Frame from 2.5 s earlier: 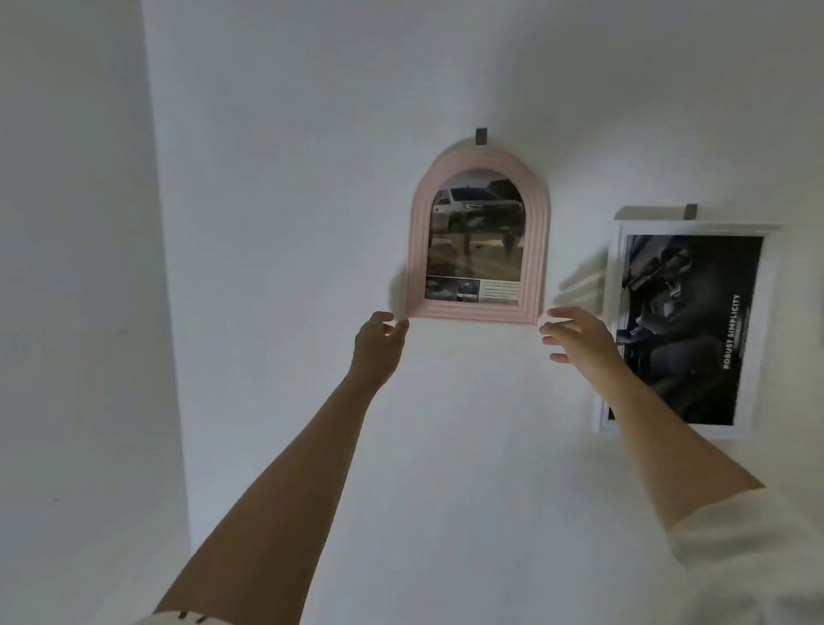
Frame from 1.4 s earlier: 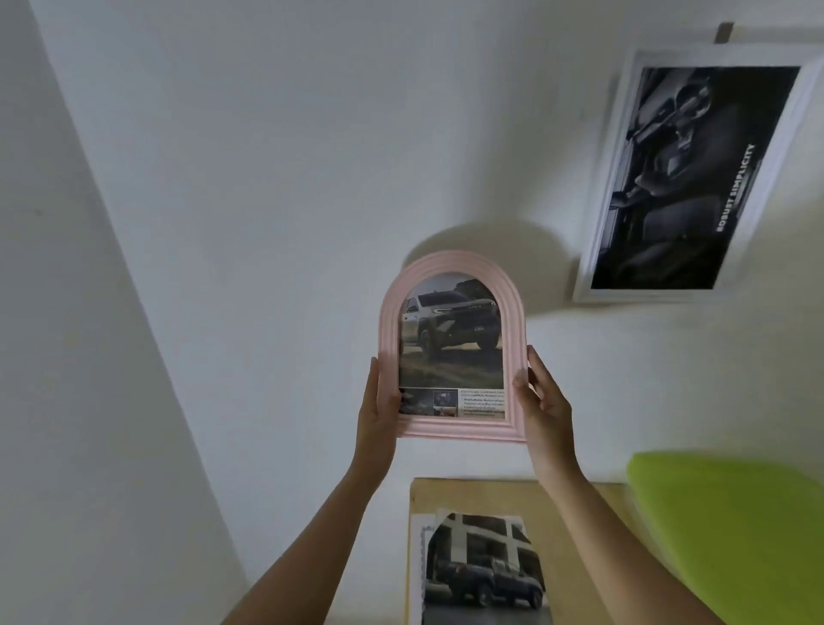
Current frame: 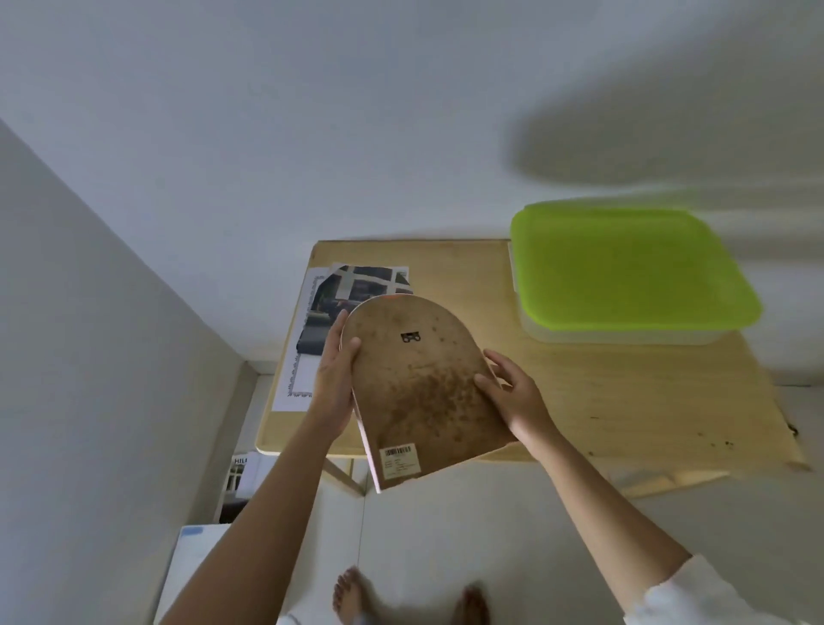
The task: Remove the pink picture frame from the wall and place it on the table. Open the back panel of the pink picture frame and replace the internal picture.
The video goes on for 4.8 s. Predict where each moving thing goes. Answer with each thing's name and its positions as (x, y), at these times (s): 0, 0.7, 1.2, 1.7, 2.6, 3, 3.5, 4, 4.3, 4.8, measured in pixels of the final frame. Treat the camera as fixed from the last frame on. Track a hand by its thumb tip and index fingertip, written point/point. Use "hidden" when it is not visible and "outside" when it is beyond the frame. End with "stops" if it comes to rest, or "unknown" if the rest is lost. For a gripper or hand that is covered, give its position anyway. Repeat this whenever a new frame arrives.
pink arched picture frame: (422, 389) (452, 388) (448, 389) (447, 388) (439, 382) (438, 382) (413, 399) (414, 400) (431, 404) (439, 404)
brown arched backing board: (422, 389) (453, 391) (449, 392) (449, 391) (448, 388) (444, 385) (489, 418) (488, 416) (543, 432) (583, 432)
left hand: (360, 334)/(349, 310) (426, 369)/(393, 338) (420, 394)/(386, 362) (438, 465)/(386, 395) (436, 460)/(383, 394) (434, 460)/(379, 393) (423, 479)/(375, 408) stops
right hand: (476, 375)/(483, 348) (494, 405)/(513, 370) (484, 387)/(498, 359) (446, 340)/(450, 318) (433, 330)/(444, 312) (472, 364)/(494, 332) (528, 413)/(556, 388) (429, 427)/(466, 380) (489, 447)/(524, 398) (528, 446)/(561, 397)

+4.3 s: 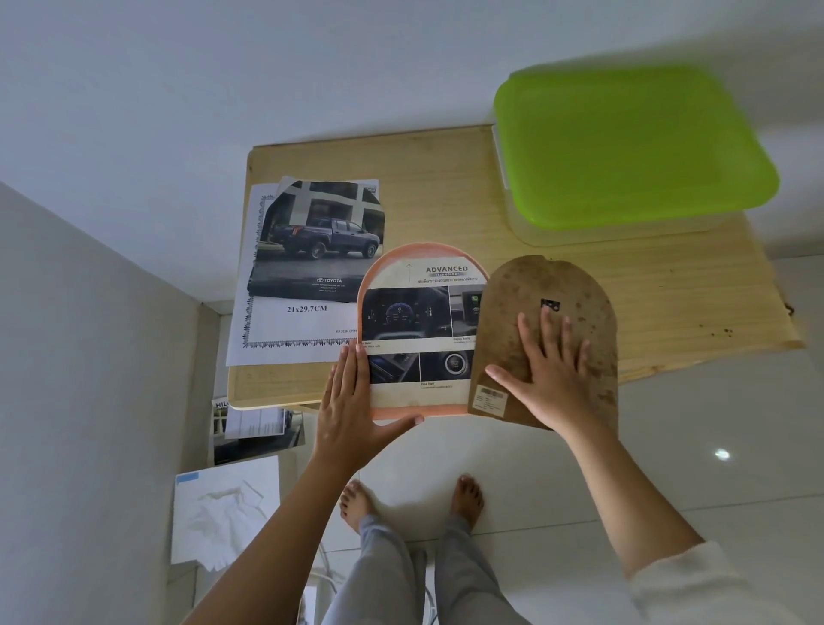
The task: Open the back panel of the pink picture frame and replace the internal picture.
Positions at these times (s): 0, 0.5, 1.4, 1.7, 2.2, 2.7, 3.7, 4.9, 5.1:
brown arched backing board: (547, 345) (588, 338) stops
arched print with white truck and dashboard photos: (422, 332) (422, 332) (433, 336) (432, 332) (428, 338) (438, 349) (445, 350) (573, 305) (695, 310)
left hand: (421, 413)/(361, 347) (420, 411)/(358, 345) (421, 416)/(359, 342) (419, 414)/(358, 343) (420, 413)/(358, 344) (418, 412)/(360, 347) (415, 415)/(359, 344) (484, 311)/(481, 282) (585, 314)/(583, 282)
right hand: (491, 368)/(524, 311) (531, 361)/(562, 304) (453, 309)/(462, 266) (429, 298)/(450, 257) (429, 302)/(446, 259) (457, 325)/(481, 276) (492, 358)/(516, 329) (613, 327)/(644, 267) (719, 326)/(746, 273)

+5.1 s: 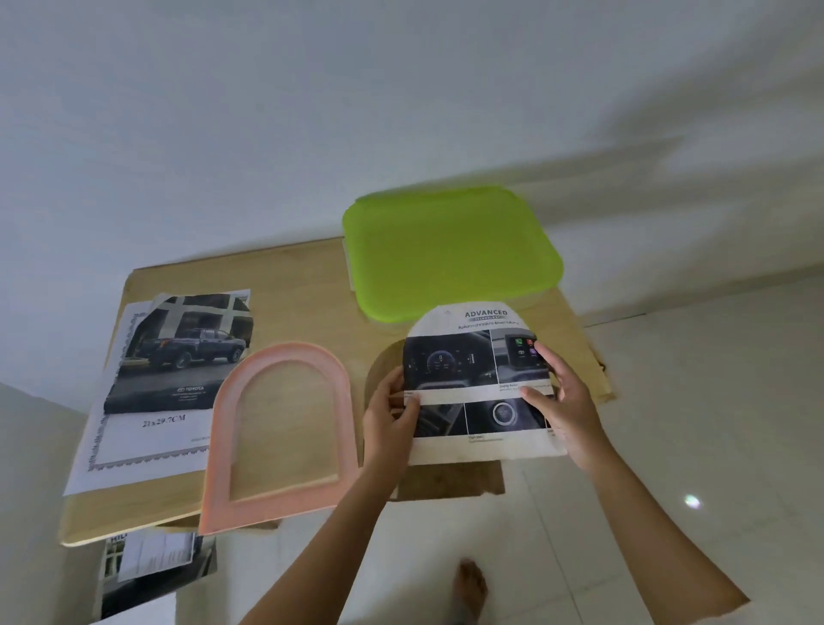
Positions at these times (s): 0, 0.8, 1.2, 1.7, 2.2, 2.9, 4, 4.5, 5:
arched print with white truck and dashboard photos: (478, 384) (544, 381) (545, 380) (568, 371) stops
arched print of dark blue Toyota pickup: (182, 353) (182, 353) (182, 353) (182, 353) (186, 352) (177, 344) (163, 318) (255, 357) (303, 410)
left hand: (414, 394)/(409, 366) (507, 387)/(503, 363) (509, 380)/(496, 356) (346, 369)/(331, 350) (142, 377)/(123, 352) (140, 380)/(129, 348) (155, 306)/(134, 276) (230, 349)/(208, 307) (247, 395)/(260, 366)
right hand: (520, 392)/(530, 345) (593, 373)/(597, 342) (599, 371)/(601, 349) (398, 369)/(408, 340) (206, 333)/(225, 302) (191, 328)/(220, 290) (174, 313)/(179, 274) (279, 356)/(296, 324) (338, 397)/(340, 356)

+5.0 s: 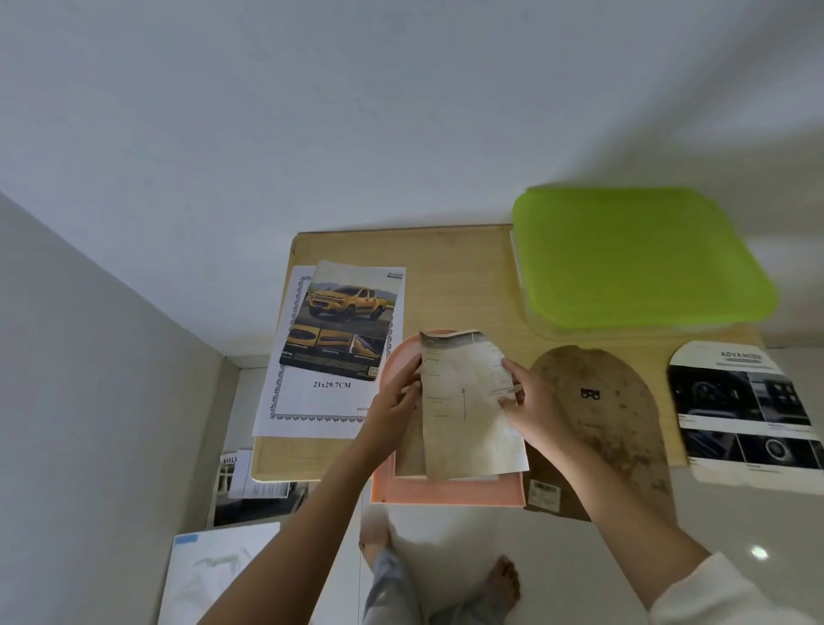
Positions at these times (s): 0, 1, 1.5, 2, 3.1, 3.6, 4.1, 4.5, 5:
brown arched backing board: (600, 433) (600, 433) (600, 433) (600, 433) (593, 446) (627, 435) (456, 433) (444, 437) (442, 435)
arched print of dark blue Toyota pickup: (469, 406) (443, 423) (448, 426) (448, 426) (448, 426) (448, 426) hidden hidden hidden
left hand: (420, 382)/(432, 355) (398, 415)/(380, 383) (410, 414)/(391, 379) (592, 439)/(567, 403) (601, 441)/(570, 399) (619, 435)/(577, 386) (417, 438)/(386, 405) (402, 448)/(380, 411) (417, 455)/(379, 403)
right hand: (499, 398)/(502, 356) (481, 419)/(501, 381) (501, 424)/(519, 385) (618, 412)/(631, 369) (652, 425)/(656, 388) (694, 436)/(703, 391) (508, 413)/(510, 385) (482, 419)/(509, 392) (469, 420)/(506, 388)

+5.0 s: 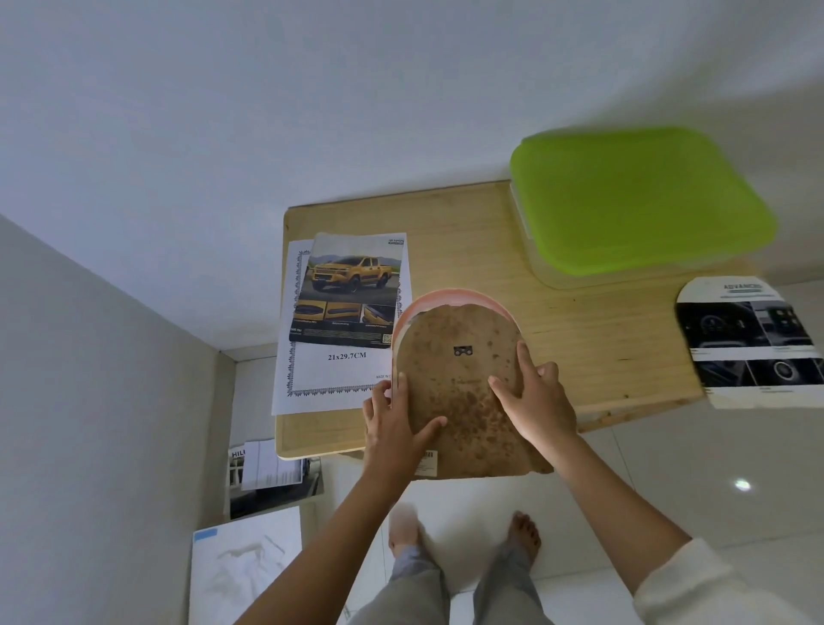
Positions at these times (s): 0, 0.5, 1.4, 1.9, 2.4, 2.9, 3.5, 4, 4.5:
pink arched picture frame: (461, 376) (461, 374) (461, 371) (461, 367) (459, 367) (457, 370) (454, 367) (458, 364) (447, 341)
brown arched backing board: (466, 392) (461, 375) (461, 370) (461, 367) (459, 367) (457, 370) (454, 367) (458, 364) (448, 342)
left hand: (445, 413)/(399, 368) (434, 394)/(395, 360) (429, 402)/(400, 360) (424, 396)/(399, 355) (418, 390)/(389, 353) (419, 401)/(392, 360) (420, 398)/(393, 359) (417, 397)/(391, 359) (448, 304)/(421, 263)
right hand: (492, 374)/(523, 339) (485, 361)/(515, 328) (449, 398)/(459, 360) (445, 391)/(457, 350) (429, 430)/(445, 361) (454, 425)/(488, 363) (494, 395)/(527, 358) (507, 385)/(529, 352) (507, 331)/(509, 305)

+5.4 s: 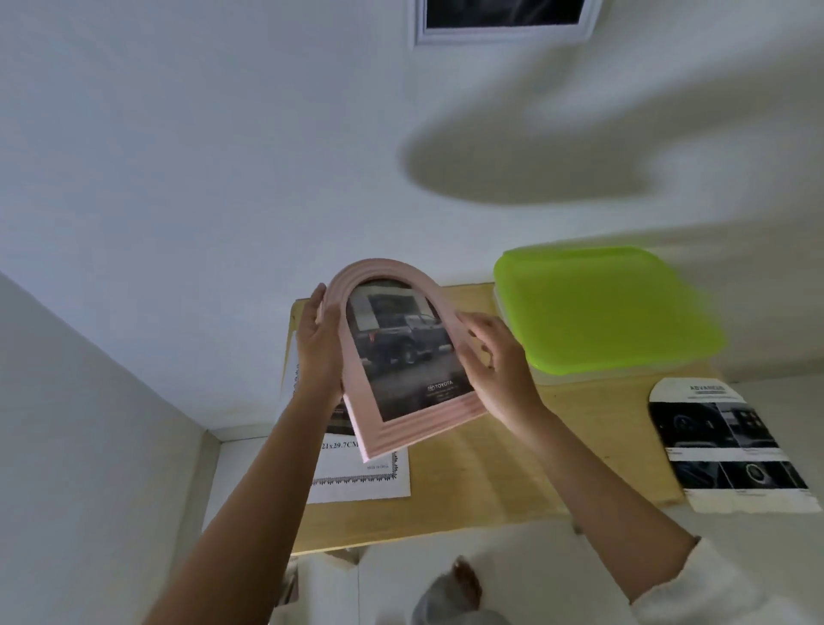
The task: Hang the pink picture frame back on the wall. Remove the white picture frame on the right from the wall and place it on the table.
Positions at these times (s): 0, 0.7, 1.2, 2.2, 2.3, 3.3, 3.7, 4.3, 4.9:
pink arched picture frame: (404, 354) (371, 202) outside outside outside outside outside outside outside
arched print of dark blue Toyota pickup: (404, 348) (370, 200) outside outside outside outside outside outside outside
left hand: (337, 297)/(328, 284) (307, 218)/(266, 184) outside outside outside outside outside outside outside
right hand: (460, 342)/(455, 314) (424, 190)/(436, 143) outside outside outside outside outside outside outside

